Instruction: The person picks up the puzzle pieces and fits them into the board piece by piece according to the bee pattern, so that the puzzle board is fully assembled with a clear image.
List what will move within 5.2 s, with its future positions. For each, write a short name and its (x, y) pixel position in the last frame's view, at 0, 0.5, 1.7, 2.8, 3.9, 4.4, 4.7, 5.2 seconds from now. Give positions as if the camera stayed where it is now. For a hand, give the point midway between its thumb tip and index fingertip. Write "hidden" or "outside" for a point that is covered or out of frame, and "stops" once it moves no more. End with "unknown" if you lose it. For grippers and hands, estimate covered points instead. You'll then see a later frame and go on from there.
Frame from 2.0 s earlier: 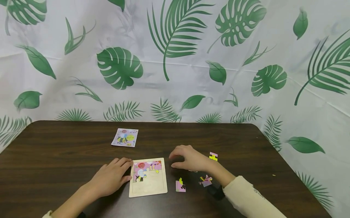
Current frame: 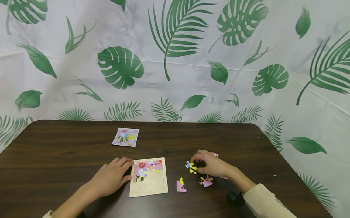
blue, yellow and black puzzle piece: (191, 167) (192, 166) (191, 164) (153, 173) (149, 175) stops
right hand: (196, 167) (196, 168) (195, 166) (159, 174) (153, 176) stops

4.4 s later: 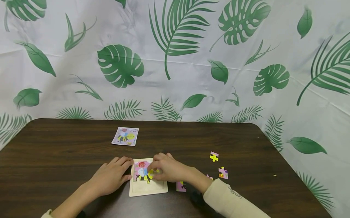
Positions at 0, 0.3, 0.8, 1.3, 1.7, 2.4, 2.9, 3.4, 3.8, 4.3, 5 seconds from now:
right hand: (152, 176) (152, 176) (152, 176) (153, 174) (163, 167) (198, 156) (216, 155) (214, 157) stops

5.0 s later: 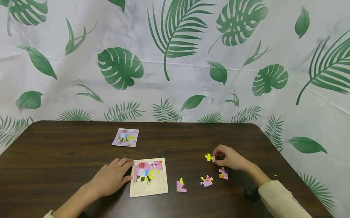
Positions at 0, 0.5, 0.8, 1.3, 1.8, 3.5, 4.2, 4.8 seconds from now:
yellow bee-face puzzle piece with pink edge: (210, 157) (210, 158) (210, 158) (199, 156) (179, 160) (158, 174) stops
right hand: (215, 159) (215, 160) (215, 160) (204, 158) (184, 162) (162, 176) stops

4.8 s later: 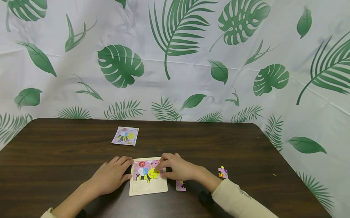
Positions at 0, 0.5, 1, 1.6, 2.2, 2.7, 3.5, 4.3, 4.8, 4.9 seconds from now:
pink corner puzzle piece with yellow bee tail: (180, 185) (180, 185) (180, 185) (181, 185) (181, 185) (181, 184) (161, 180) (139, 185) stops
right hand: (160, 175) (163, 174) (181, 179) (186, 186) (186, 186) (186, 186) (165, 181) (146, 186) (143, 187) (143, 187)

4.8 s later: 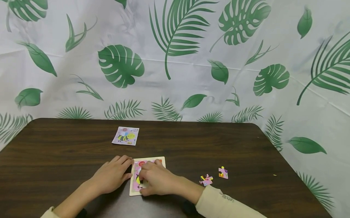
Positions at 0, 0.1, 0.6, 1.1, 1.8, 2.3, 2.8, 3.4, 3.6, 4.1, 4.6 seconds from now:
right hand: (143, 187) (143, 187) (142, 185) (141, 187) (140, 187) (141, 186) (168, 174) (206, 175) (209, 179) stops

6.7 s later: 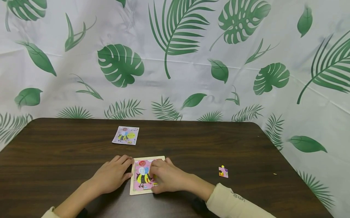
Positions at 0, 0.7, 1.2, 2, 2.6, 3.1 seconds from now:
right hand: (154, 185) (152, 184) (152, 185) (182, 172) (214, 167) (226, 172)

